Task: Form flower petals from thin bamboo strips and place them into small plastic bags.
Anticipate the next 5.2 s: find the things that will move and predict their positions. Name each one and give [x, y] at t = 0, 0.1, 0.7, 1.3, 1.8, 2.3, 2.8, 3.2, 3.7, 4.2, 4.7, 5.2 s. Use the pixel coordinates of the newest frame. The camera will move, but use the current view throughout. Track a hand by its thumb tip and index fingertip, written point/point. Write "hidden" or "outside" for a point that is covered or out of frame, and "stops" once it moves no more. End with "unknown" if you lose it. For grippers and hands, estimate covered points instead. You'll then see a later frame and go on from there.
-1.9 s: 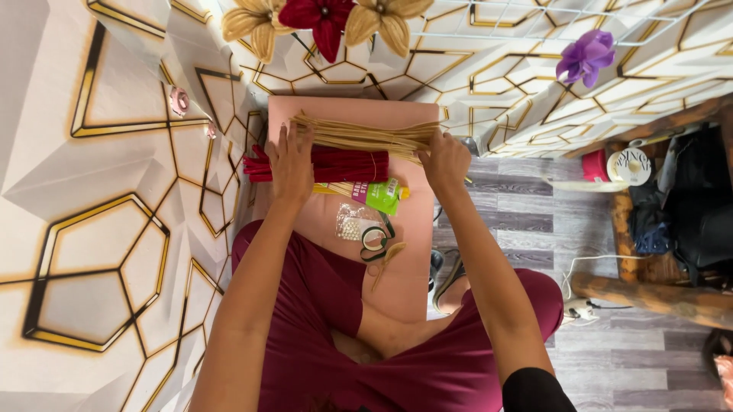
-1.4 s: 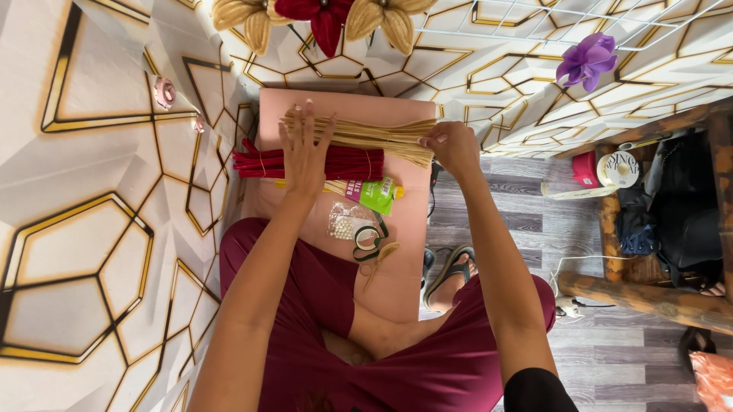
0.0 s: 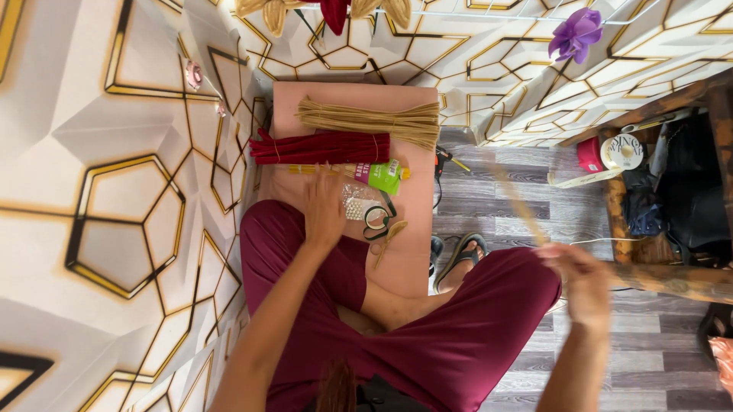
tan pipe cleaner strip: [521, 208] [417, 213] [370, 263] [369, 270] [345, 272] [395, 332] [414, 336] [423, 335] [415, 347] [421, 339] [426, 339] [389, 309]
tan pipe cleaner strip: [521, 208] [418, 215] [364, 274] [346, 278] [392, 359] stops
left hand: [336, 199]/[345, 169] [371, 240]/[371, 239] [385, 267]/[379, 265] [350, 245]/[346, 234] [314, 222]/[323, 207] [388, 288]/[400, 289] [404, 305]/[421, 276] [419, 296]/[447, 283] [416, 305]/[433, 306] [419, 310]/[440, 317] [418, 315]/[437, 330] [357, 307]/[384, 252]
right hand: [546, 253]/[542, 248] [476, 261]/[470, 257] [401, 295]/[403, 288] [411, 310]/[415, 310] [424, 313]/[426, 309] [406, 267]/[410, 256] [408, 297]/[409, 291] [418, 291]/[420, 284] [424, 294]/[431, 283] [433, 300]/[444, 290] [437, 316]/[438, 316] [472, 275]/[473, 278]

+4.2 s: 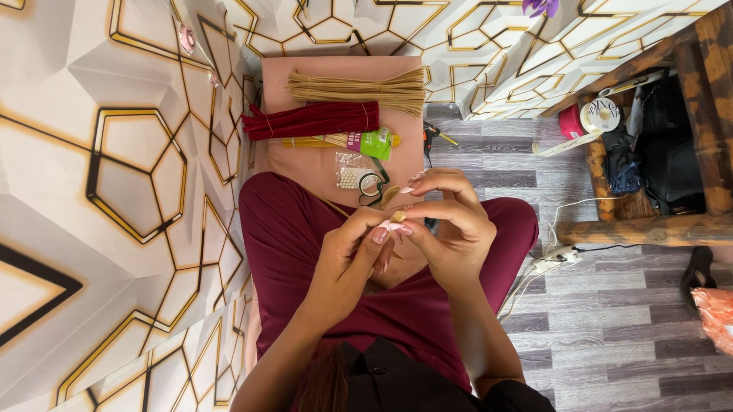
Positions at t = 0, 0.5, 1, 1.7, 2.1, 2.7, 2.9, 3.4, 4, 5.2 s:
tan pipe cleaner strip: [386, 254] [386, 246] [355, 229] [355, 208] [353, 206] [347, 214] [346, 215] [337, 219] [333, 211] [397, 213]
left hand: [382, 228]/[402, 235] [379, 229]/[399, 243] [323, 221]/[347, 180] [315, 218]/[312, 164] [320, 221]/[315, 181] [299, 208]/[300, 185] [292, 206]/[300, 186] [270, 205]/[281, 193] [274, 194]/[281, 179] [385, 211]/[392, 209]
right hand: [395, 220]/[403, 210] [392, 220]/[393, 220] [428, 196]/[428, 197] [423, 211]/[424, 207] [420, 213]/[420, 210] [410, 223]/[409, 221] [406, 224]/[406, 221] [392, 231]/[392, 228] [388, 227]/[389, 225] [404, 196]/[408, 189]

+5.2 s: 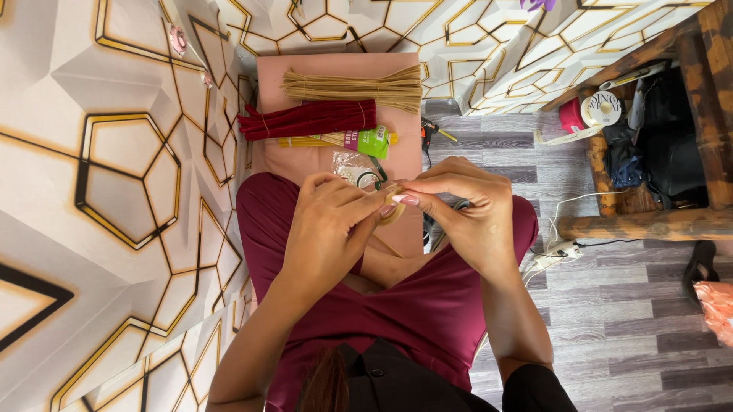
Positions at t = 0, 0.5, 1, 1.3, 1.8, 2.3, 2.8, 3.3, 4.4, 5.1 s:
tan pipe cleaner strip: [392, 209] [396, 212] [412, 215] [420, 223] [421, 240] [396, 200] [378, 200] [368, 205] stops
left hand: [380, 208]/[387, 206] [382, 201]/[418, 196] [404, 205]/[428, 224] [406, 221]/[421, 247] [416, 227]/[435, 258] [390, 213]/[387, 180] [367, 205]/[362, 184] [352, 205]/[352, 195] [349, 209]/[352, 200] [381, 219]/[376, 204]
right hand: [399, 192]/[402, 185] [414, 193]/[416, 191] [414, 209]/[420, 199] [414, 225]/[426, 206] [422, 237]/[431, 239] [429, 192]/[430, 199] [403, 199]/[395, 215] [393, 204]/[388, 217] [383, 210]/[379, 222] [390, 206]/[386, 224]

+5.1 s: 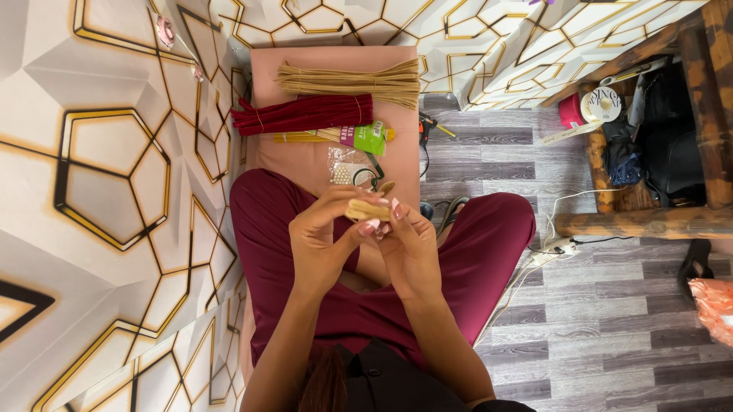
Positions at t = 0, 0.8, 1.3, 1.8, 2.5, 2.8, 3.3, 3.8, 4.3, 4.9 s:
tan pipe cleaner strip: [368, 211] [354, 197] [317, 184] [293, 190] [373, 239] [370, 217] [360, 235] hidden hidden hidden
tan pipe cleaner strip: [377, 239] [377, 239] [357, 223] [371, 197] [350, 213] [343, 208] [371, 231] [391, 230] [406, 215] [418, 217]
left hand: [382, 222]/[378, 206] [359, 210]/[354, 210] [315, 186]/[314, 187] [291, 185]/[296, 190] [371, 233]/[373, 221] [290, 207]/[295, 153] [300, 204]/[326, 179] [370, 212]/[396, 188] [391, 214]/[420, 200] [403, 224]/[430, 231]
right hand: [392, 207]/[387, 225] [390, 204]/[391, 204] [361, 217]/[358, 206] [381, 212]/[380, 203] [409, 216]/[411, 212] [409, 220]/[407, 214] [466, 204]/[455, 208] [424, 203]/[423, 185] [418, 198]/[421, 177] [416, 218]/[422, 199]

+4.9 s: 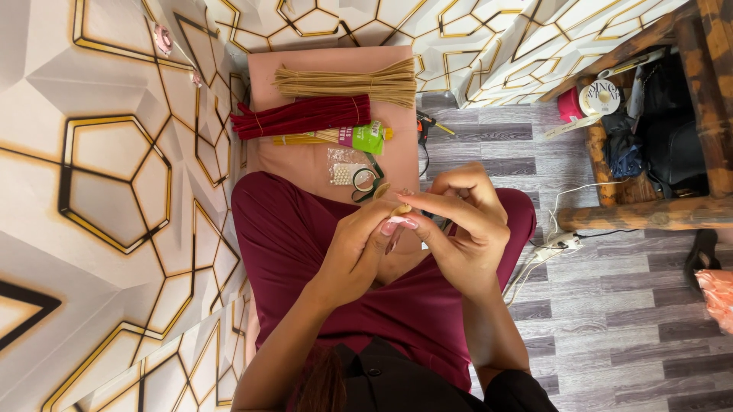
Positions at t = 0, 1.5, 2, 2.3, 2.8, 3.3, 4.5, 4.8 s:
tan pipe cleaner strip: [402, 211] [406, 206] [415, 200] [417, 202] [418, 197] [437, 193] [452, 196] [452, 200]
left hand: [388, 218]/[416, 224] [371, 219]/[387, 218] [369, 217]/[389, 233] [380, 226]/[384, 238] [372, 215]/[381, 227] [386, 239]/[383, 223] [378, 229]/[385, 219] [379, 235]/[385, 236]
right hand: [400, 211]/[404, 192] [451, 176]/[457, 178] [473, 163]/[475, 166] [478, 161]/[482, 165] [487, 171]/[490, 174] [508, 146]/[511, 151] [534, 152]/[535, 166] [533, 154]/[538, 168]

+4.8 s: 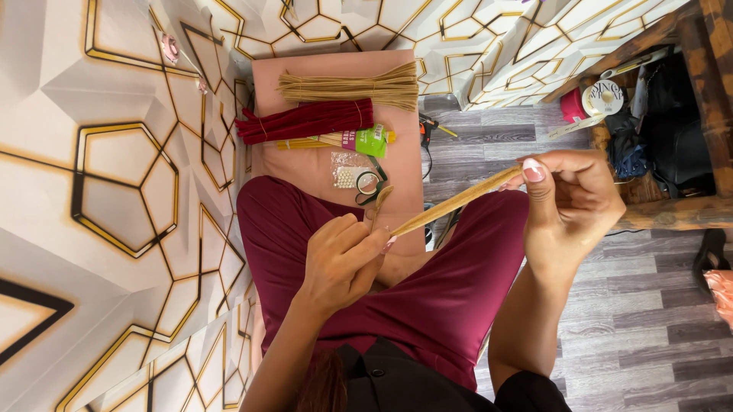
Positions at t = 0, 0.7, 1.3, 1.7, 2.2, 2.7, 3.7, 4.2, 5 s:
tan pipe cleaner strip: hidden [370, 232] [369, 218] [370, 221] [363, 220] [356, 220] [349, 230] [348, 225] [348, 219]
tan pipe cleaner strip: [451, 203] [431, 169] [433, 186] [441, 243] [450, 246] [442, 186] [408, 230] [447, 189] [395, 220]
left hand: [380, 238]/[386, 239] [376, 218]/[390, 218] [367, 203]/[378, 211] [369, 204]/[384, 217] [383, 231]/[397, 234] [384, 218]/[392, 217] [387, 229]/[392, 238] [385, 229]/[402, 232] [376, 216]/[388, 222]
right hand: [531, 156]/[536, 169] [402, 191]/[405, 199] [424, 203]/[389, 191] [403, 210]/[386, 207] [397, 229]/[398, 233] [412, 209]/[407, 209] [412, 240]/[404, 236] [404, 227]/[402, 223] [401, 213]/[394, 214]

